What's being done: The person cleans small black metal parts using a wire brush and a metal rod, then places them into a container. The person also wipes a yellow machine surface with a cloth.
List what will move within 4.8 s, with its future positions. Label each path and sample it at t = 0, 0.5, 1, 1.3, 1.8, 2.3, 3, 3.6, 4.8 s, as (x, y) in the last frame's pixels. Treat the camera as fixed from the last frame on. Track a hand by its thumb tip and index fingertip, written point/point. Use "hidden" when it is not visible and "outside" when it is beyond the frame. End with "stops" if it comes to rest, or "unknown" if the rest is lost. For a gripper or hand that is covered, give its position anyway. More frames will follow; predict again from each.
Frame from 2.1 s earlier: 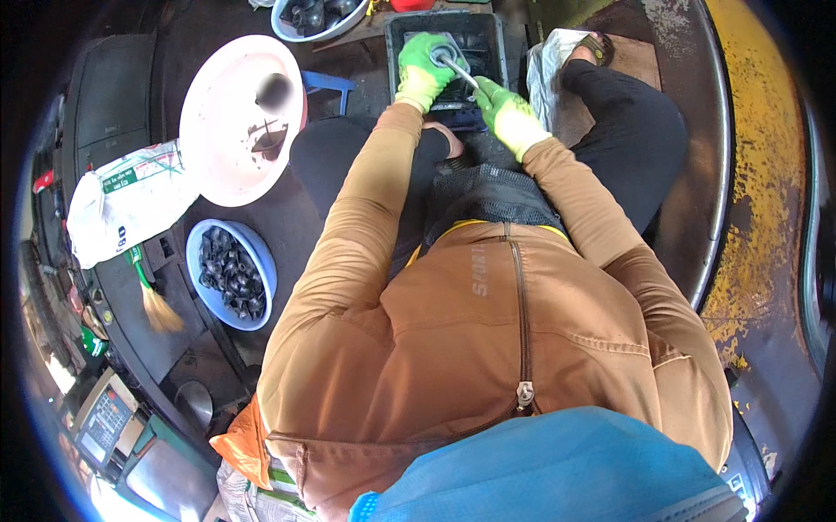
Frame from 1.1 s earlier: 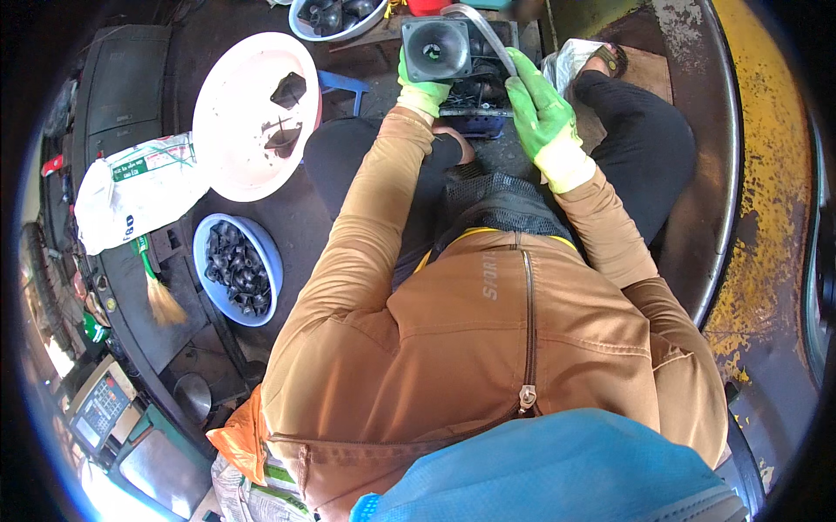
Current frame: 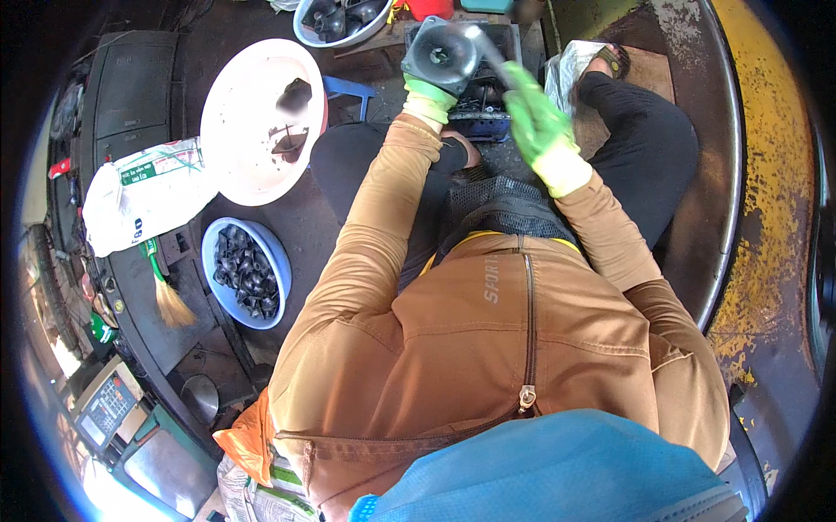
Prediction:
L-shaped metal rod: (500, 65) (482, 84) (482, 86) (474, 82) (492, 73) (492, 67) (489, 112) (459, 119) (442, 43)
black square horn-shaped part: (440, 56) (444, 62) (452, 62) (438, 57) (438, 58) (421, 40) hidden hidden hidden
left hand: (479, 52)/(462, 38) (455, 49)/(459, 39) (466, 44)/(462, 38) (459, 46)/(447, 38) (470, 58)/(450, 36) (408, 55)/(401, 28) (449, 80)/(466, 74) (430, 59)/(450, 60) outside
right hand: (509, 95)/(507, 63) (490, 107)/(489, 84) (496, 109)/(492, 84) (488, 107)/(483, 80) (503, 102)/(498, 72) (504, 91)/(501, 70) (527, 134)/(520, 97) unknown

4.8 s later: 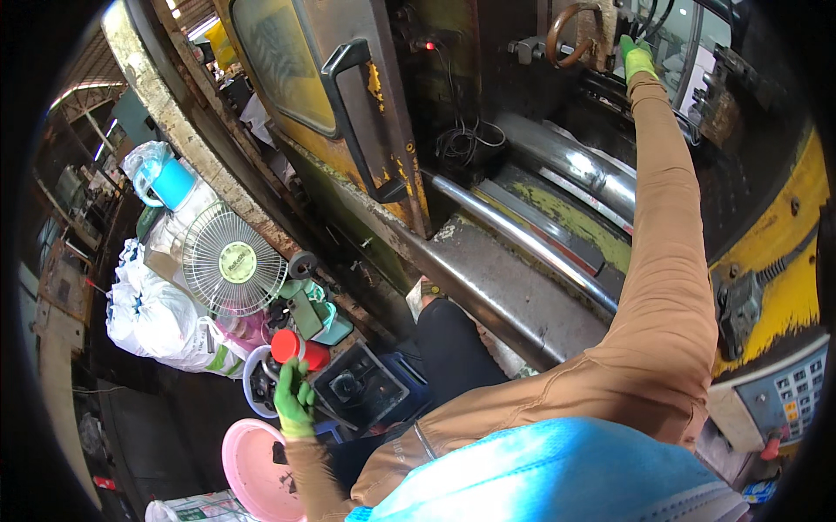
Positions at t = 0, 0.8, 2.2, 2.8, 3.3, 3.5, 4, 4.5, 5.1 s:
L-shaped metal rod: (313, 406) (377, 207) (497, 381) (375, 441) (376, 434) stops
yellow sliding machine door with window: (320, 98) (320, 98) (455, 175) (574, 183) (600, 157) stops
left hand: (283, 368)/(294, 360) (362, 168)/(376, 172) (525, 371)/(548, 332) (344, 410)/(350, 408) stops
right hand: (621, 36)/(634, 41) (619, 37)/(649, 45) (628, 335)/(778, 357) (724, 344)/(795, 343) (738, 323)/(803, 342) (737, 318)/(804, 332) (741, 314)/(809, 322) (736, 333)/(803, 344) (730, 329)/(800, 328)

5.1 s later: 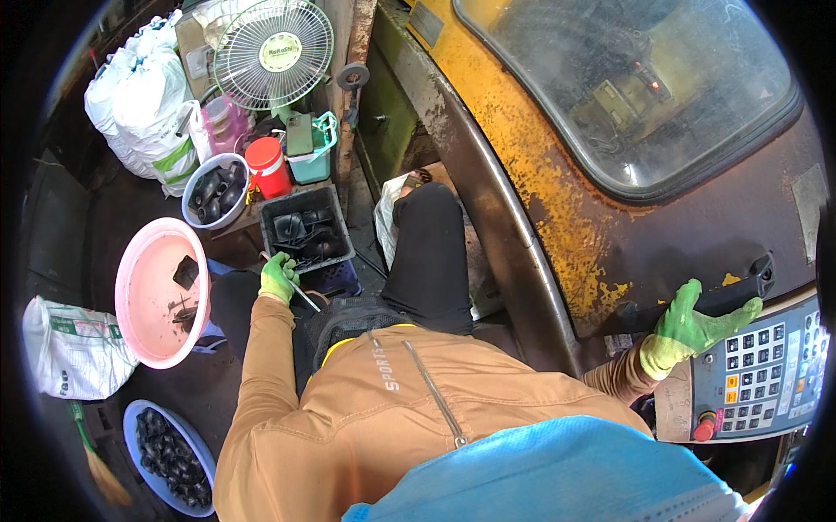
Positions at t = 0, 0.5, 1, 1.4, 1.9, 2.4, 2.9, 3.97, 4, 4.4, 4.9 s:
L-shaped metal rod: (297, 287) (296, 287) (290, 259) (304, 242) (336, 174) (331, 198) (338, 197) (334, 223) (330, 231) (346, 206) (325, 226)
black square horn-shaped part: hidden hidden hidden hidden hidden (315, 231) (312, 220) (308, 232) (309, 232) (304, 227) (295, 220)
left hand: (279, 251)/(285, 255) (279, 250)/(286, 254) (270, 239)/(275, 228) (284, 228)/(296, 215) (327, 244)/(327, 236) (313, 230)/(312, 218) (331, 227)/(306, 196) (322, 234)/(305, 221) (322, 235)/(305, 221) (291, 209)/(293, 206) (316, 224)/(298, 201)
right hand: (699, 285)/(755, 294) (701, 285)/(754, 299) (667, 241)/(716, 233) (318, 251)/(317, 236) (332, 177)/(334, 187) (330, 200)/(332, 212) (328, 216)/(328, 214) (338, 238)/(342, 238) (337, 240)/(343, 241) (343, 220)/(342, 221) (335, 235)/(335, 225)

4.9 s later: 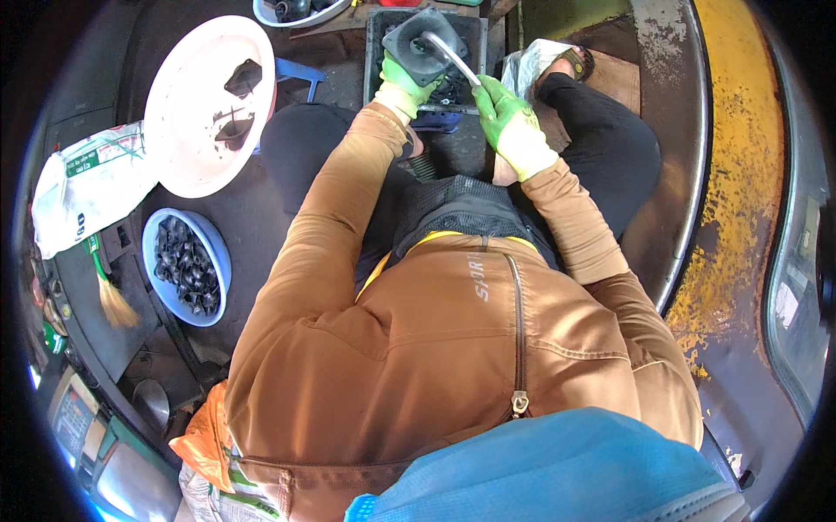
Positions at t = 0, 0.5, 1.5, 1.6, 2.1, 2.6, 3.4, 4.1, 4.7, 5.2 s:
L-shaped metal rod: (468, 73) (490, 57) (484, 63) (507, 65) (450, 82) (465, 73) (465, 70) (526, 67) (488, 65) (482, 48)
black square horn-shaped part: (425, 46) (412, 36) (420, 37) (411, 40) (415, 50) (399, 48) (399, 43) hidden hidden hidden
black square horn-shaped part: hidden hidden hidden hidden hidden hidden hidden (409, 46) (437, 40) (441, 50)
left hand: (452, 61)/(438, 24) (444, 43)/(430, 17) (452, 33)/(440, 20) (447, 35)/(433, 21) (419, 33)/(424, 24) (433, 40)/(421, 26) (426, 47)/(413, 26) (403, 48)/(403, 43) (410, 38)/(417, 37) (460, 75)/(438, 23)
right hand: (478, 91)/(481, 76) (489, 84)/(485, 67) (491, 87)/(491, 71) (502, 90)/(501, 69) (462, 100)/(461, 92) (469, 97)/(465, 80) (472, 90)/(470, 82) (531, 69)/(501, 63) (475, 59)/(470, 62) (465, 60)/(463, 60)

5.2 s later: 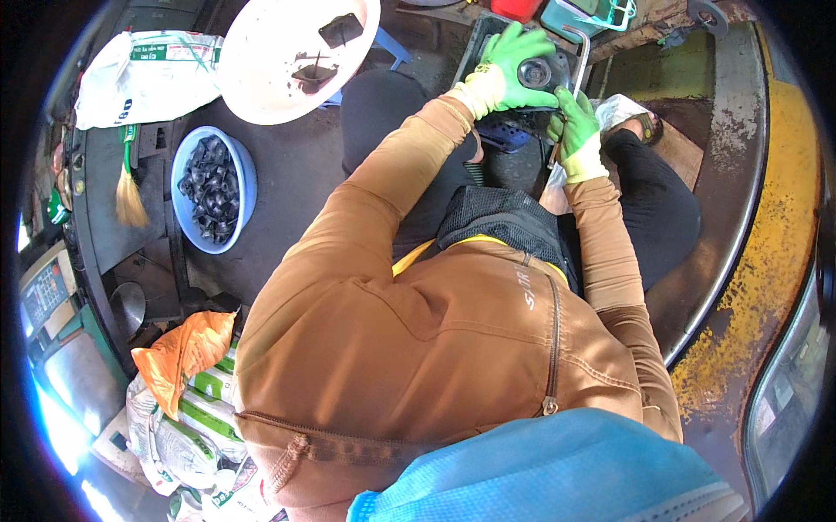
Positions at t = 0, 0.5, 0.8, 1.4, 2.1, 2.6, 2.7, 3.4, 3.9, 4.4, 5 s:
L-shaped metal rod: (577, 85) (548, 105) (562, 102) (559, 102) (544, 105) (561, 101) (542, 105) (586, 97) (551, 94) (568, 102) (544, 100)
black square horn-shaped part: (539, 73) (518, 63) (523, 70) (507, 52) (519, 63) (506, 52) (519, 65) (520, 52) (515, 50) (517, 50) (513, 57)
left hand: (549, 101)/(546, 48) (534, 78)/(525, 61) (536, 82)/(529, 63) (524, 49)/(528, 46) (517, 52)/(521, 40) (532, 62)/(528, 48) (528, 53)/(531, 48) (548, 60)/(545, 39) (547, 63)/(539, 44) (545, 63)/(539, 43) (534, 59)/(528, 43)
right hand: (559, 90)/(555, 89) (553, 125)/(555, 119) (563, 129)/(563, 122) (563, 121)/(566, 106) (551, 126)/(556, 106) (555, 128)/(558, 107) (547, 127)/(549, 111) (577, 130)/(578, 108) (547, 123)/(543, 107) (565, 130)/(563, 111) (549, 121)/(548, 108)

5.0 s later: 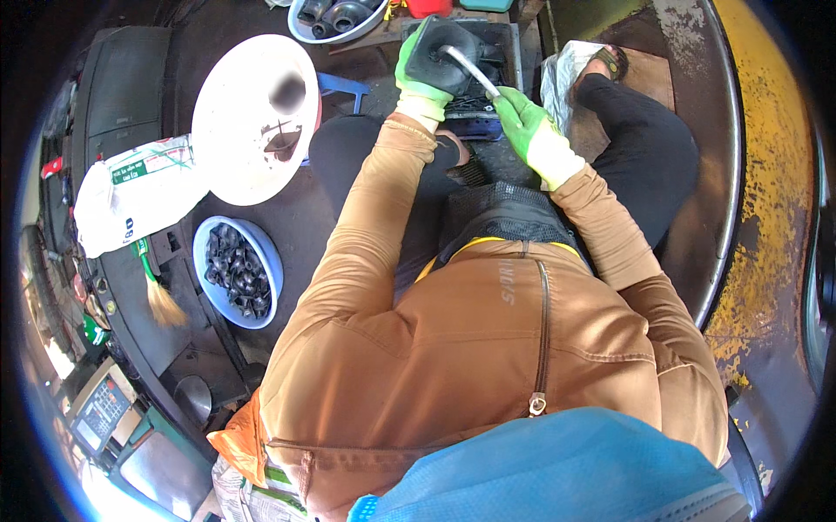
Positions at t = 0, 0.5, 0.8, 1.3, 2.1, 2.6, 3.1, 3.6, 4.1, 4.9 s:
L-shaped metal rod: (486, 84) (502, 74) (495, 76) (537, 69) (531, 80) (519, 65) (510, 68) (494, 90) (505, 78) (502, 72)
black square horn-shaped part: (443, 55) (432, 53) (424, 50) (351, 9) hidden hidden hidden hidden hidden hidden
black square horn-shaped part: hidden hidden hidden (441, 43) (439, 50) (481, 62) (444, 65) (459, 63) (443, 53) (445, 53)
left hand: (462, 47)/(450, 35) (467, 55)/(452, 34) (446, 54)/(430, 33) (359, 9)/(360, 8) (443, 65)/(438, 62) (468, 75)/(463, 57) (471, 65)/(457, 51) (482, 67)/(465, 57) (451, 44)/(450, 35) (470, 54)/(464, 39)
right hand: (499, 102)/(495, 89) (507, 103)/(501, 86) (506, 97)/(501, 83) (540, 81)/(519, 78) (535, 87)/(514, 84) (506, 68)/(501, 67) (513, 91)/(512, 80) (504, 100)/(504, 90) (517, 95)/(515, 74) (513, 97)/(510, 69)

